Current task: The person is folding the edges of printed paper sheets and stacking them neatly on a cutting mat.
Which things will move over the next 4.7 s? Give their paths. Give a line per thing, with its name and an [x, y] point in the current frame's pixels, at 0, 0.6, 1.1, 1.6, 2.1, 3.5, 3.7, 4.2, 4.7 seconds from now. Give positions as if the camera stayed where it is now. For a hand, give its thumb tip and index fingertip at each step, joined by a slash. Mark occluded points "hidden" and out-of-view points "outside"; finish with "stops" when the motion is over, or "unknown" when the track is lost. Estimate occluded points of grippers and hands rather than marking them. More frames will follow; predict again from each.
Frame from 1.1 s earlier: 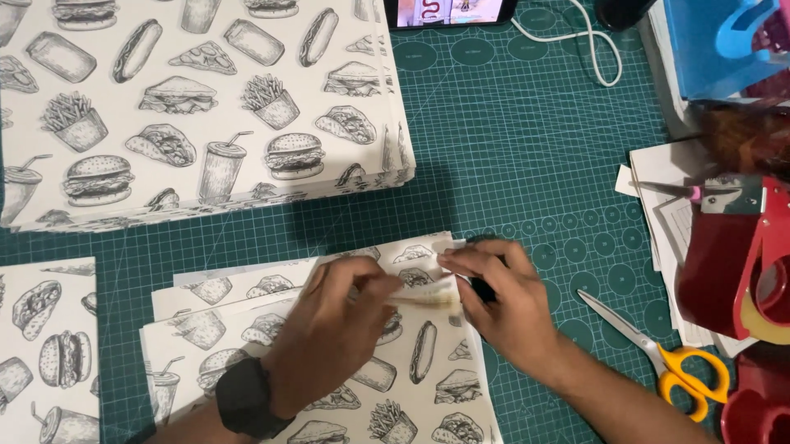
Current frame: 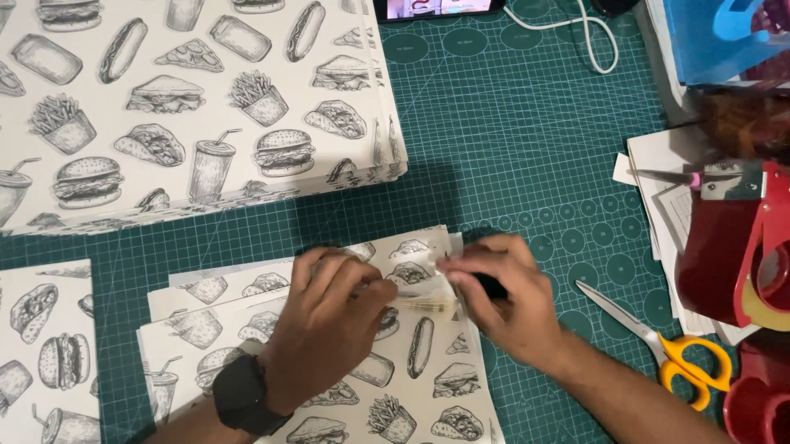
thin batch of food-print paper sheets: [43, 360] [43, 360] [43, 360] [43, 360] [43, 360] outside [300, 370] [316, 361] [323, 378]
bundle of food-print paper sheets: [339, 376] [336, 391] [336, 437] [341, 432] [348, 348] [341, 389] hidden hidden hidden
left hand: [388, 293]/[392, 291] [391, 302]/[391, 283] [410, 357]/[419, 357] [398, 421]/[385, 376] outside outside [262, 361]/[255, 328] [311, 323]/[301, 281] [176, 398]/[78, 339]
right hand: [449, 281]/[451, 259] [440, 360]/[459, 251] [473, 354]/[530, 306] [454, 325]/[446, 308] [443, 317]/[442, 286] [432, 343]/[419, 348] [431, 343]/[400, 333] [452, 330]/[404, 303] [444, 383]/[411, 378]

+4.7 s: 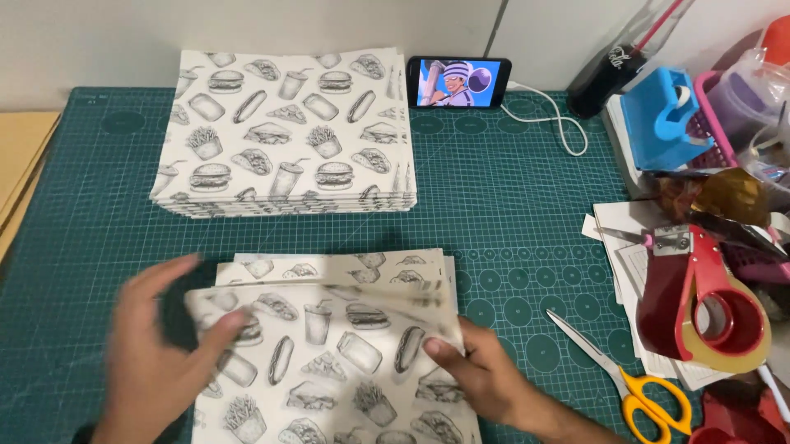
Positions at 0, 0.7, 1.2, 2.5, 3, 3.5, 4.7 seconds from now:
thin batch of food-print paper sheets: [331, 372] [308, 354] [337, 347] [397, 300] [373, 258] [317, 92] [313, 120]
left hand: [240, 321]/[194, 267] [179, 396]/[149, 394] [177, 396]/[158, 383] [211, 379]/[193, 337] [130, 317]/[163, 280] [179, 66]/[157, 41] [203, 198]/[203, 168]
right hand: [427, 344]/[404, 345] [458, 340]/[434, 326] [575, 307]/[523, 296] [483, 316]/[504, 263] [474, 258]/[489, 239] [381, 85]/[379, 62] [375, 107]/[387, 98]

